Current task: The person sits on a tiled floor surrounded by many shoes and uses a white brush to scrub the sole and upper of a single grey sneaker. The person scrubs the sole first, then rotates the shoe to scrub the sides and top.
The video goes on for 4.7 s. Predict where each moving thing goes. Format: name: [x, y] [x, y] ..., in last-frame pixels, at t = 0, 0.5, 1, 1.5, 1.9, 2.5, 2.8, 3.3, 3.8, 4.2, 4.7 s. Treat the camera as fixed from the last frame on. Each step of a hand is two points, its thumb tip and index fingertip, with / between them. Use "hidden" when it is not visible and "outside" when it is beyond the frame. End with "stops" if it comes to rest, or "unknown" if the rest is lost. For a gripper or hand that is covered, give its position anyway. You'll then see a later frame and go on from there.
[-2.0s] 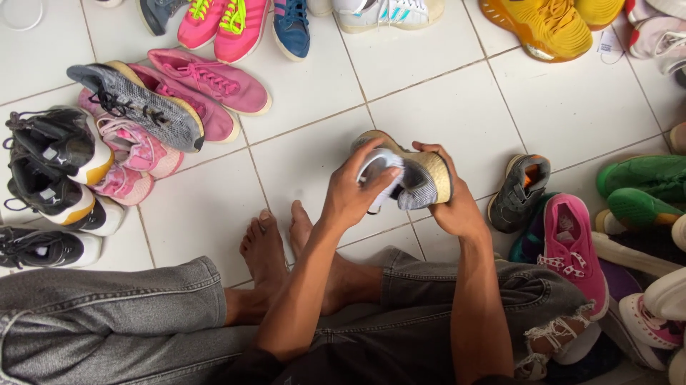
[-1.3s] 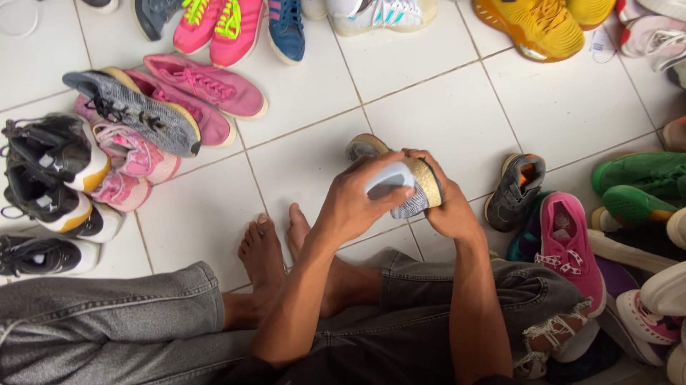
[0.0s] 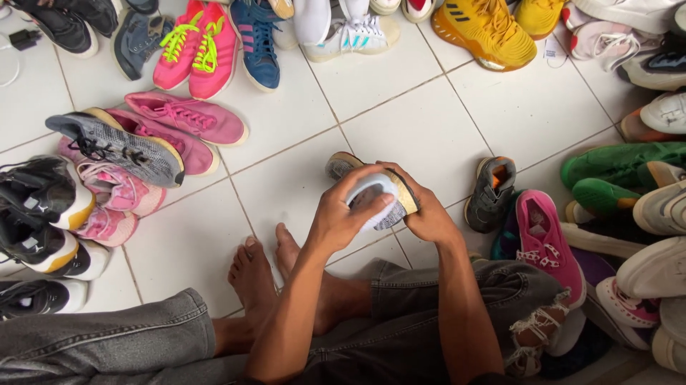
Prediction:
white scrub brush with loop handle: [372, 199] [353, 187] [358, 192] [358, 192] [348, 187] [327, 185] [337, 186] [318, 188] [369, 187] [388, 192] [381, 189]
left hand: [394, 201]/[382, 168] [368, 181]/[352, 162] [372, 188]/[361, 165] [373, 192]/[363, 167] [359, 183]/[347, 163] [336, 178]/[321, 166] [348, 177]/[334, 161] [322, 177]/[309, 168] [380, 192]/[373, 163] [399, 197]/[393, 163] [393, 195]/[384, 162]
right hand: [407, 214]/[382, 160] [394, 188]/[388, 163] [398, 195]/[389, 171] [399, 198]/[390, 171] [404, 196]/[392, 171] [402, 200]/[390, 173] [407, 197]/[394, 170] [407, 194]/[394, 168] [414, 179]/[403, 158] stops

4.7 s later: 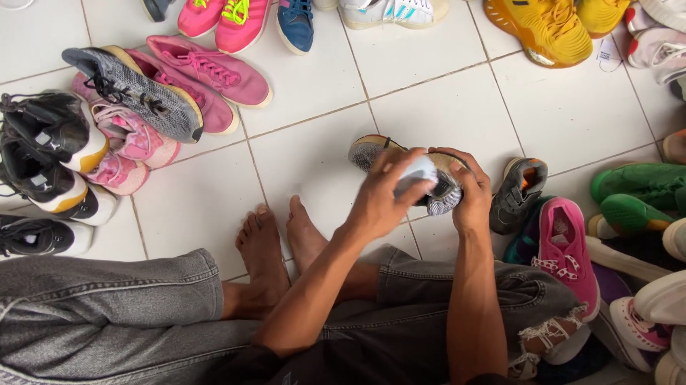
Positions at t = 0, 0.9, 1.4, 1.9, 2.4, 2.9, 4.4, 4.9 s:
grey knit sneaker with black laces: [413, 173] [407, 164] [406, 161] [408, 163] [409, 166] [393, 158] [404, 170] [405, 175]
white scrub brush with loop handle: [416, 178] [419, 201] [417, 192] [418, 199] [343, 164] [385, 184] stops
left hand: [427, 186]/[424, 149] [431, 198]/[425, 168] [425, 198]/[424, 167] [431, 205]/[433, 173] [350, 149]/[328, 138] [393, 198]/[383, 166] [383, 195]/[373, 164] [382, 198]/[377, 166]
right hand: [451, 168]/[437, 148] [452, 157]/[437, 142] [461, 156]/[443, 145] [461, 159]/[444, 147] [478, 159]/[476, 155] [402, 191]/[428, 164] [434, 185]/[418, 166] [436, 189]/[418, 170]

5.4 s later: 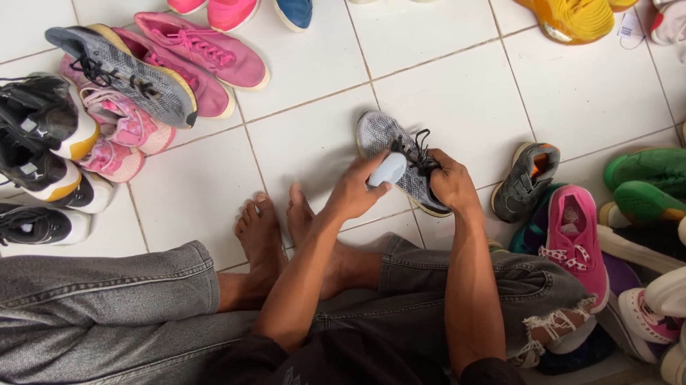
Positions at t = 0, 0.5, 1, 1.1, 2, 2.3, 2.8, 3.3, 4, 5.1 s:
grey knit sneaker with black laces: [405, 160] [400, 161] [401, 165] [401, 162] [385, 128] [392, 169] [415, 159] [448, 158] [454, 152] [454, 148]
white scrub brush with loop handle: [388, 171] [356, 126] [370, 130] [366, 124] [341, 126] [383, 123] [387, 125] [437, 159] [440, 163] [426, 158]
left hand: [390, 185]/[386, 151] [359, 139]/[350, 111] [371, 144]/[363, 115] [368, 139]/[358, 110] [337, 134]/[337, 111] [372, 130]/[373, 103] [379, 138]/[365, 104] [440, 182]/[425, 126] [439, 187]/[421, 137] [431, 178]/[406, 133]
right hand: [442, 174]/[421, 155] [440, 176]/[420, 153] [440, 171]/[419, 152] [438, 171]/[420, 151] [415, 182]/[408, 154] [410, 191]/[414, 131] [445, 164]/[449, 131] [507, 165]/[494, 125] [518, 153]/[508, 123] [491, 140]/[516, 132]

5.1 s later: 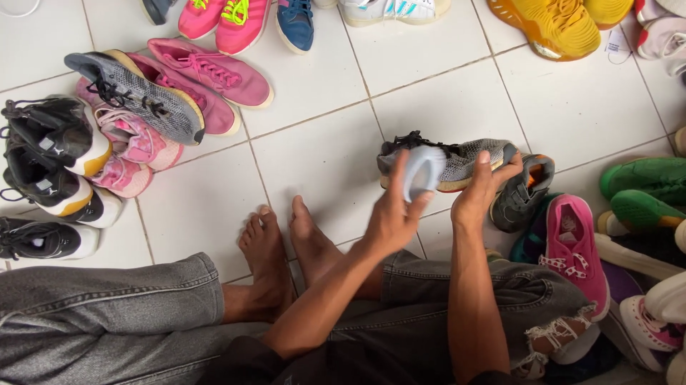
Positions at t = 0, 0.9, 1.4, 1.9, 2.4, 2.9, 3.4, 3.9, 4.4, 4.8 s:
grey knit sneaker with black laces: [450, 164] [450, 161] [455, 162] [453, 162] [454, 163] [453, 162] [457, 163] [452, 161] [429, 162] [433, 168]
white scrub brush with loop handle: [423, 173] [383, 167] [389, 170] [369, 176] [372, 176] [375, 174] [402, 169] [421, 171] [439, 179] [433, 181]
left hand: [429, 192]/[403, 149] [391, 182]/[365, 154] [397, 186]/[373, 155] [375, 180]/[352, 166] [382, 176]/[364, 177] [386, 176]/[363, 169] [412, 183]/[390, 150] [423, 191]/[407, 148] [442, 204]/[436, 147] [435, 206]/[433, 149]
right hand: [485, 155]/[509, 148] [495, 150]/[515, 147] [500, 149]/[521, 147] [509, 146]/[527, 148] [508, 146]/[532, 146] [506, 145]/[535, 147] [495, 150]/[530, 146] [494, 156]/[504, 129] [486, 176]/[469, 125] [476, 179]/[460, 126]

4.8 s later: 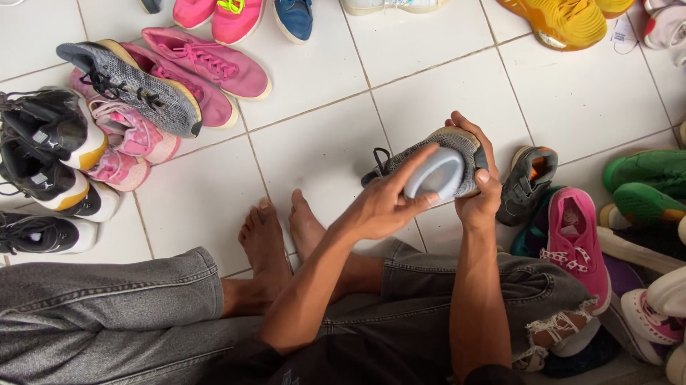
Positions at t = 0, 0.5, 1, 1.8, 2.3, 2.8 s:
grey knit sneaker with black laces: [434, 163] [446, 171] [443, 179] [438, 170] [445, 161] [453, 159]
white scrub brush with loop handle: [434, 176] [423, 160] [427, 154] [387, 163] [410, 165] [417, 166]
left hand: [436, 202]/[435, 143] [424, 183]/[416, 128] [428, 178]/[418, 120] [391, 176]/[371, 144] [419, 187]/[397, 143] [418, 192]/[409, 143]
right hand: [478, 174]/[463, 120] [477, 180]/[456, 124] [471, 187]/[453, 131] [489, 184]/[462, 126] [486, 167]/[471, 118] [498, 143]/[499, 126]

